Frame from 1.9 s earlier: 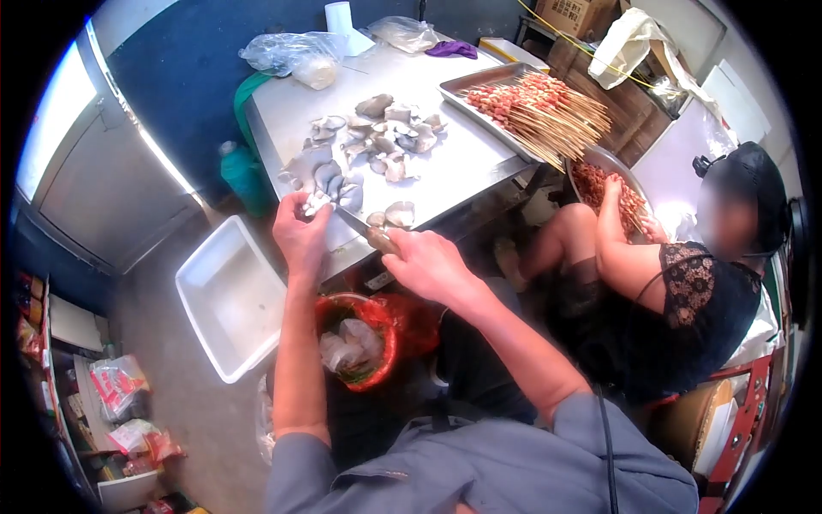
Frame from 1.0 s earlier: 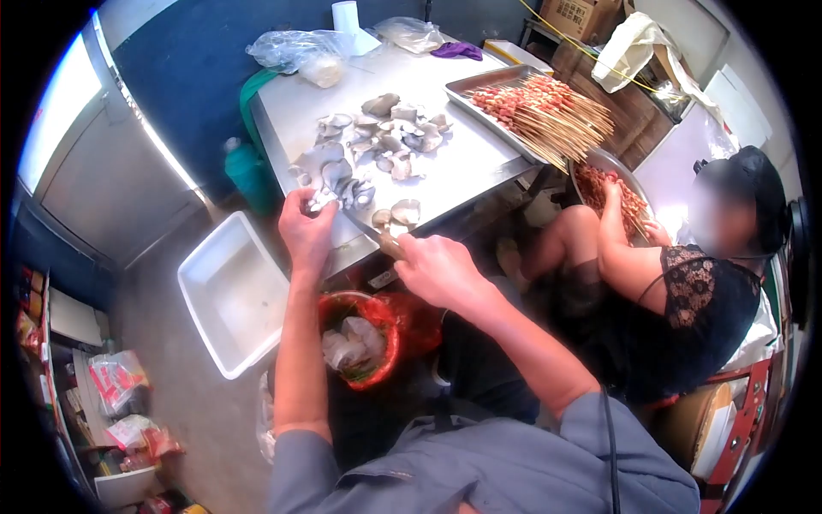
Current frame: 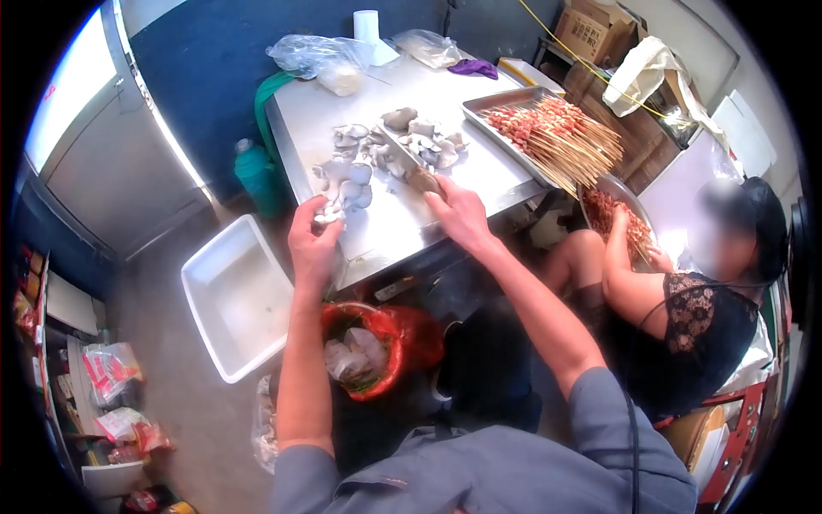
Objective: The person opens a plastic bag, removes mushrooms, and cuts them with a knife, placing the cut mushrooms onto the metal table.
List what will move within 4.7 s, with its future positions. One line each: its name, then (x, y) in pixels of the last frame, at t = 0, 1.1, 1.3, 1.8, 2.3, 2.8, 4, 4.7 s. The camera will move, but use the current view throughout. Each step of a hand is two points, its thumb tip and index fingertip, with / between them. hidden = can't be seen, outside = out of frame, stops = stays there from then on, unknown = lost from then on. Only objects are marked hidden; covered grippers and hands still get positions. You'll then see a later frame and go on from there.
kitchen knife with wooden handle: (411, 163) (384, 231) (385, 231) (367, 213) (379, 227) (360, 214) (393, 158) (366, 181)
grey oyster mushroom cluster: (340, 193) (341, 209) (341, 210) (341, 208) (340, 209) (336, 211) (316, 228) (339, 334)
left hand: (338, 222)/(327, 199) (347, 226)/(329, 204) (345, 226)/(333, 204) (345, 223)/(336, 205) (344, 218)/(334, 205) (343, 218)/(333, 205) (326, 231)/(314, 214) (343, 338)/(338, 323)
right hand: (429, 195)/(434, 181) (414, 265)/(415, 235) (414, 264)/(414, 237) (396, 244)/(397, 227) (407, 256)/(412, 244) (386, 239)/(393, 232) (407, 179)/(416, 178) (385, 211)/(392, 201)

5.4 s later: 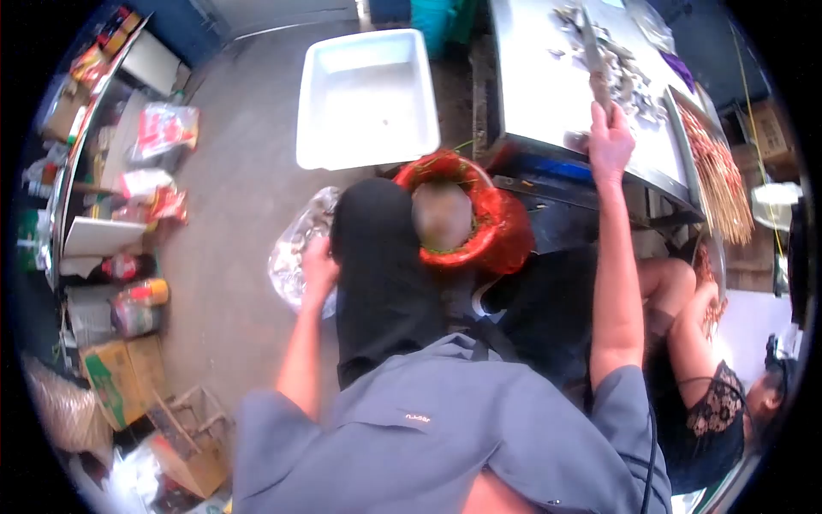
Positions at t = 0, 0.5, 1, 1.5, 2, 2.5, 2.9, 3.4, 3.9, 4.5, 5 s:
kitchen knife with wooden handle: (596, 67) (598, 70) (595, 67) (598, 66) (596, 65) (595, 66) (597, 69) (607, 74) (590, 71) (568, 86) (568, 89)
large pale oyster mushroom cluster: hidden hidden hidden (338, 222) (337, 230) (331, 237) (289, 210) (464, 37) (540, 37) stops
clear plastic bag of mushrooms: (302, 251) (311, 252) (312, 251) (316, 244) (317, 242) (315, 231) stops
left hand: (337, 249)/(336, 243) (336, 288)/(337, 284) (333, 263)/(335, 255) (343, 227)/(339, 235) (346, 224)/(346, 229) (322, 235)/(318, 232) (261, 223)/(264, 202) (414, 41)/(421, 14) (534, 49)/(521, 30) (547, 51)/(530, 34) (545, 46)/(530, 35)
right hand: (595, 104)/(596, 103) (596, 104)/(601, 106) (595, 105)/(602, 103) (597, 105)/(602, 108) (597, 103)/(599, 114) (596, 104)/(600, 107) (596, 105)/(602, 107) (601, 114)/(600, 115) (589, 117)/(592, 111) (575, 136)/(584, 125) (576, 137)/(589, 124)

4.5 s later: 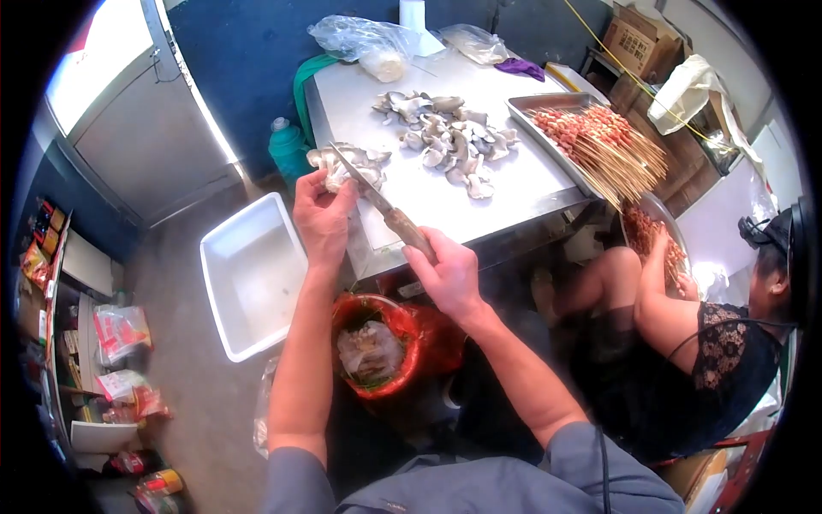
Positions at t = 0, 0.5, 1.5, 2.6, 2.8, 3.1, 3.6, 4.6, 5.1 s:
kitchen knife with wooden handle: (383, 206) (385, 207) (403, 190) (405, 197) (404, 199) (408, 201) (412, 204) (416, 217) (405, 211)
large pale oyster mushroom cluster: (347, 168) (347, 170) (357, 173) (377, 162) (376, 163) (376, 163) (377, 181) (383, 199) (375, 204)
left hand: (352, 182)/(333, 173) (348, 179)/(333, 174) (352, 183)/(338, 174) (374, 186)/(358, 162) (370, 184)/(358, 164) (367, 180)/(355, 165) (374, 192)/(366, 175) (373, 210)/(372, 197) (368, 216)/(371, 202)
right hand: (410, 250)/(416, 230) (414, 248)/(420, 226) (416, 235)/(424, 213) (428, 245)/(439, 216) (429, 243)/(440, 215) (436, 246)/(446, 217) (439, 248)/(445, 218) (440, 256)/(445, 224) (431, 249)/(431, 217)

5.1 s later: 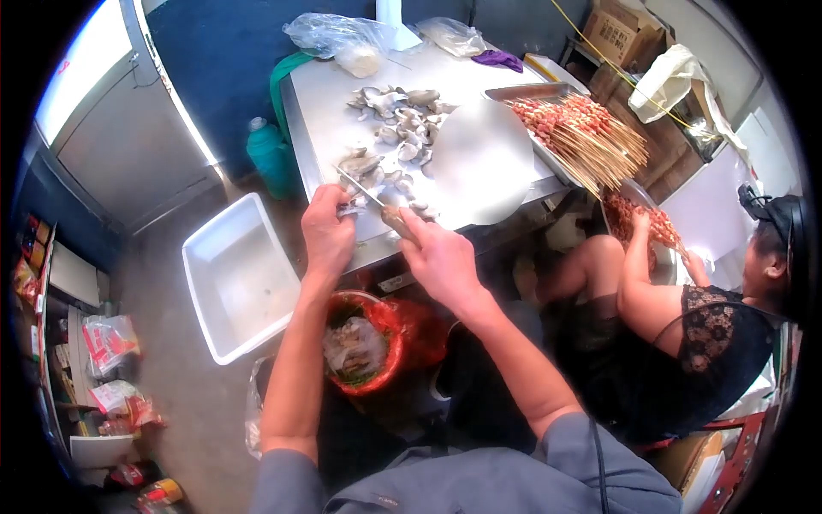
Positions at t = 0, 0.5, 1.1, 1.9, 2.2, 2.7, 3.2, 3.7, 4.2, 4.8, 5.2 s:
kitchen knife with wooden handle: (380, 206) (388, 217) (373, 205) (367, 202) (391, 169) (389, 135) (372, 151) (367, 153) stops
large pale oyster mushroom cluster: (349, 200) (348, 202) (340, 202) (328, 215) (299, 219) (304, 288) (331, 348) hidden hidden hidden hidden
left hand: (344, 213)/(346, 199) (344, 212)/(344, 198) (340, 208)/(334, 195) (331, 221)/(322, 211) (300, 225)/(295, 214) (301, 296)/(300, 283) (306, 316)/(304, 299) (289, 424)/(285, 418) (312, 426)/(315, 425) (303, 416)/(295, 409) (308, 419)/(303, 416)
right hand: (407, 243)/(405, 211) (414, 259)/(414, 224) (397, 239)/(394, 212) (397, 229)/(391, 203) (416, 193)/(415, 170) (401, 154)/(407, 145) (385, 183)/(395, 164) stops

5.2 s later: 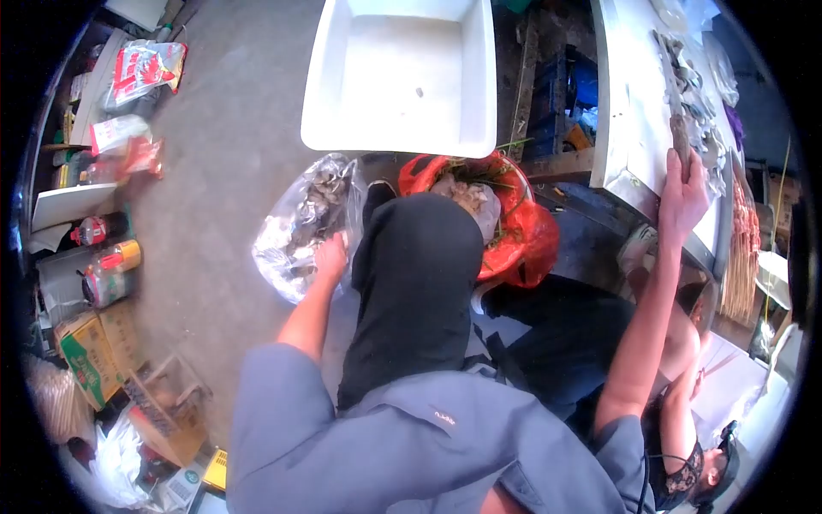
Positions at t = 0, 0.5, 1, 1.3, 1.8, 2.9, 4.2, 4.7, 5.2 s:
kitchen knife with wooden handle: (676, 108) (677, 112) (697, 130) (710, 145) (717, 165) (688, 205) (689, 211) (684, 208) (686, 192)
small oyster mushroom cluster with a broad cap: (321, 242) (299, 236) (570, 63) (675, 78) (649, 79) (663, 93) (672, 124) stops
clear plastic bag of mushrooms: (306, 227) (346, 255) stops
left hand: (343, 247)/(338, 241) (301, 240)/(295, 236) (528, 95)/(532, 66) (663, 84)/(656, 66) (634, 88)/(626, 69) (640, 101)/(640, 89) (651, 109)/(654, 99) stops
right hand: (673, 152)/(686, 145) (674, 154)/(684, 147) (687, 175)/(692, 165) (693, 190)/(701, 180) (703, 214)/(708, 204) (684, 258)/(694, 238) (681, 269)/(679, 256) (676, 260)/(683, 245) (682, 245)/(685, 241)

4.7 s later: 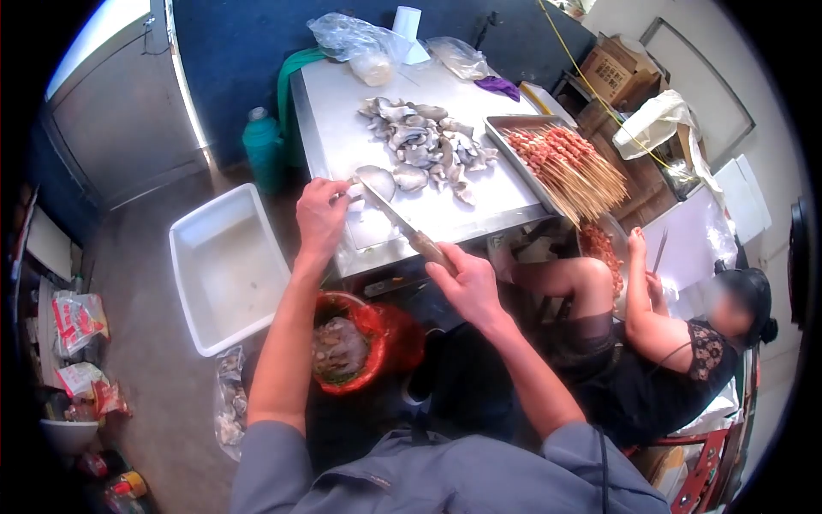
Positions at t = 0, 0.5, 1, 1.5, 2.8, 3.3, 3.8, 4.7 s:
kitchen knife with wooden handle: (407, 230) (398, 220) (379, 206) (413, 174) (400, 162) (401, 163) (401, 162) (409, 167)
small oyster mushroom cluster with a broad cap: (370, 185) (369, 186) (365, 182) (353, 212) hidden hidden hidden hidden
clear plastic bag of mushrooms: (231, 403) (231, 403) (231, 403) (231, 403) (231, 403) (233, 422) (233, 416) (231, 411)
left hand: (345, 197)/(345, 188) (345, 197)/(345, 189) (346, 198)/(348, 191) (356, 214)/(355, 206) (234, 393)/(235, 390) (277, 431)/(268, 421) (267, 412)/(266, 405) (253, 371)/(246, 380)
right hand: (432, 266)/(437, 248) (426, 252)/(433, 245) (404, 229)/(413, 227) (431, 200)/(438, 195) (413, 193)/(424, 184) stops

